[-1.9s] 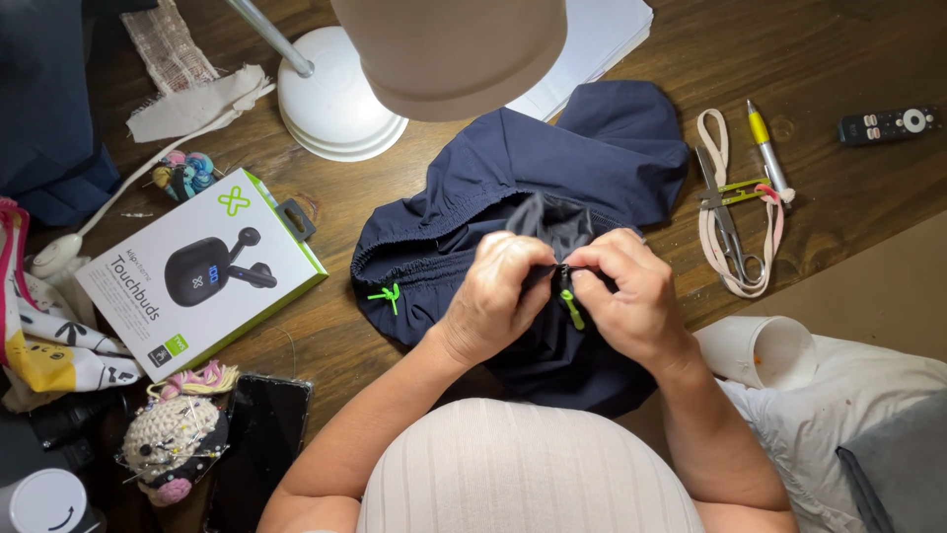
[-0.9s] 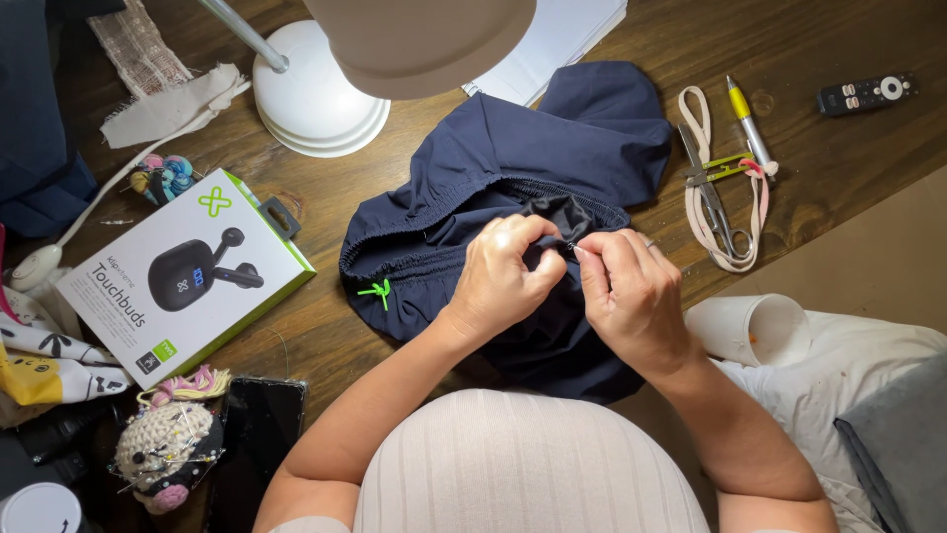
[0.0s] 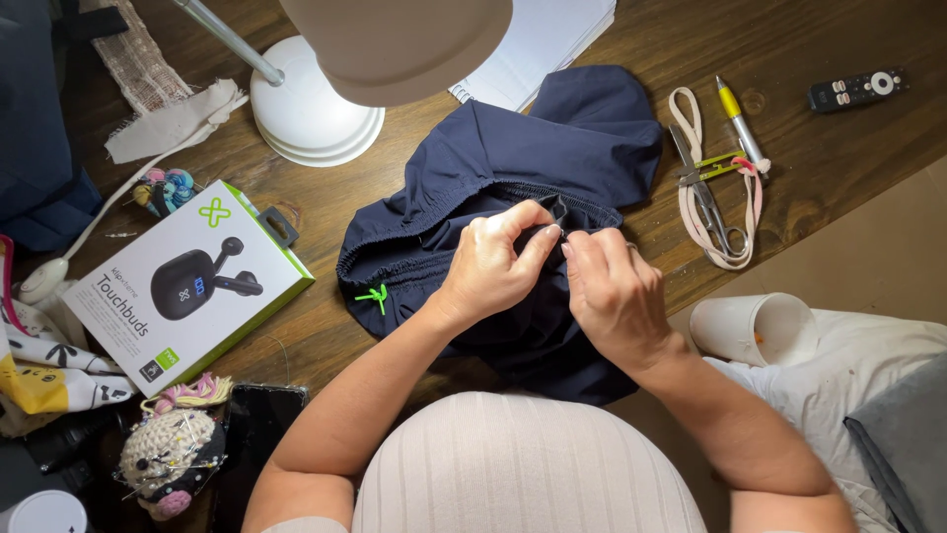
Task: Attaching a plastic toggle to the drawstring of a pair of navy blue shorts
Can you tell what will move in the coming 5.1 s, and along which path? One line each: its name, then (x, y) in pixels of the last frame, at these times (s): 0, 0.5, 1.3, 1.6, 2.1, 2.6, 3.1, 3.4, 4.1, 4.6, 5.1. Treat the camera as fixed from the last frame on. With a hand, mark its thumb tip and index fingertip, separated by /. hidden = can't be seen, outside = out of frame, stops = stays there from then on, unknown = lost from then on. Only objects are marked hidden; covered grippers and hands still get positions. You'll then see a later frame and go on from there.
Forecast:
navy blue shorts: (503, 216) (506, 234) (515, 233) (515, 234) (511, 229) (514, 222) stops
neon green plastic toggle: hidden hidden hidden hidden hidden (601, 293) (608, 298) (589, 318) hidden hidden (580, 394)
left hand: (552, 228)/(552, 228) (465, 160)/(477, 166) (598, 281)/(610, 278) (622, 282)/(613, 295) (446, 137)/(454, 118) (586, 278)/(591, 268) (589, 291)/(593, 290) (596, 303)/(598, 300) (586, 333)/(583, 343) (583, 365)/(582, 364) (581, 376)/(583, 381)
right hand: (567, 246)/(573, 242) (584, 277)/(578, 275) (659, 272)/(635, 268) (649, 278)/(626, 281) (662, 298)/(638, 302) (605, 304)/(589, 284) (620, 311)/(619, 300) (607, 314)/(614, 298) (590, 341)/(596, 359) (587, 367)/(597, 369) (595, 382)/(596, 388)

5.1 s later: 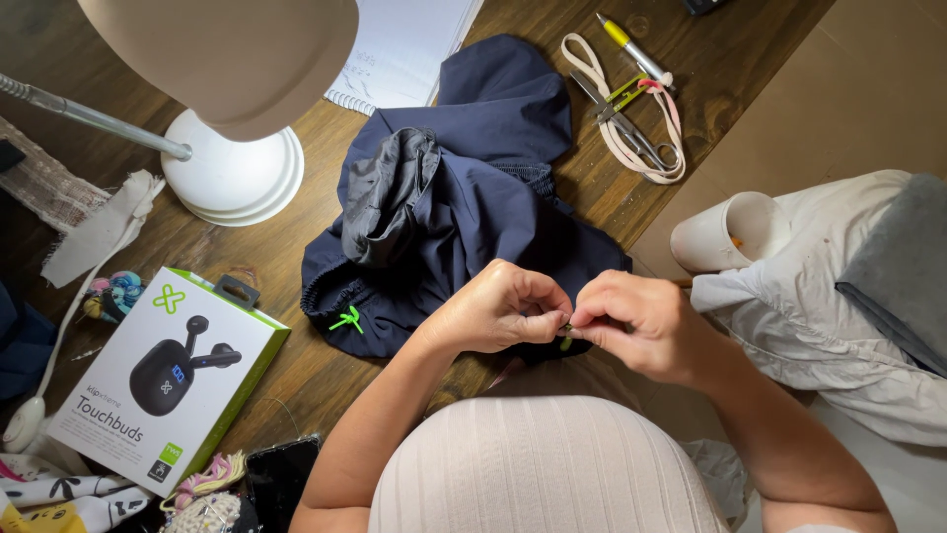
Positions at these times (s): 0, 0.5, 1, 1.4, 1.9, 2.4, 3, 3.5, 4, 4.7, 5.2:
neon green plastic toggle: (567, 339) (571, 318) (568, 305) (566, 296) (560, 311) (575, 310) (573, 300) (577, 300) (579, 301) (586, 301) (572, 323)
left hand: (562, 323)/(566, 326) (569, 299)/(574, 300) (547, 329)/(556, 325) (557, 293)/(562, 289) (549, 302)/(552, 299) (555, 302)/(564, 293) (564, 281)/(568, 283) (568, 279)/(572, 276) (573, 293)/(574, 295) (582, 303)/(579, 309) (573, 303)/(570, 314)
right hand: (574, 323)/(577, 327) (588, 297)/(586, 309) (570, 299)/(577, 321) (578, 293)/(584, 297) (564, 297)/(571, 306) (576, 288)/(582, 294) (583, 299)/(582, 287) (572, 326)/(588, 291) (570, 315)/(589, 298) (579, 312)/(604, 313) (562, 331)/(581, 325)

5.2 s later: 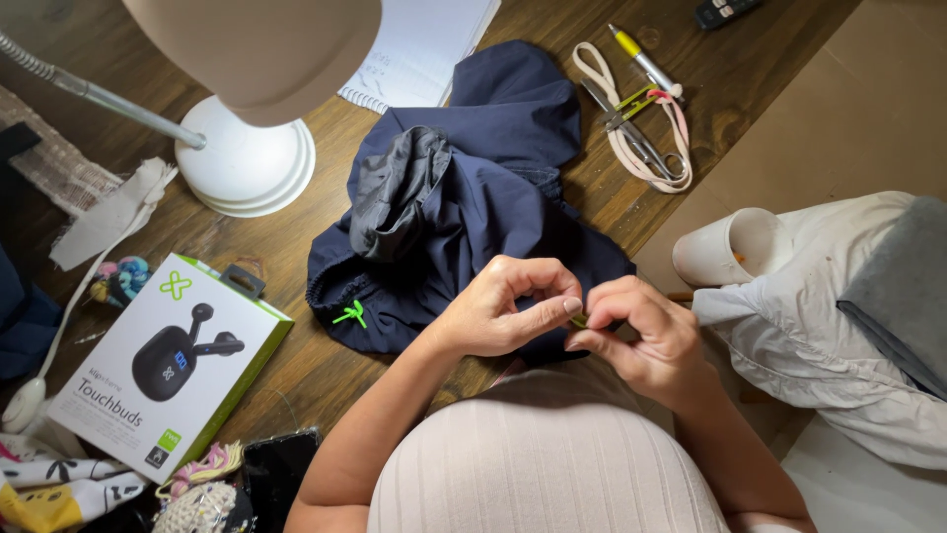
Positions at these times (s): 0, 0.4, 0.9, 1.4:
neon green plastic toggle: (579, 321) (552, 245) (554, 229) (611, 176)
left hand: (580, 302)/(576, 312) (538, 230)/(549, 235) (546, 240)/(550, 231) (529, 241)/(540, 226)
right hand: (568, 330)/(588, 324) (547, 254)/(566, 269) (566, 226)/(561, 222) (637, 168)/(631, 171)

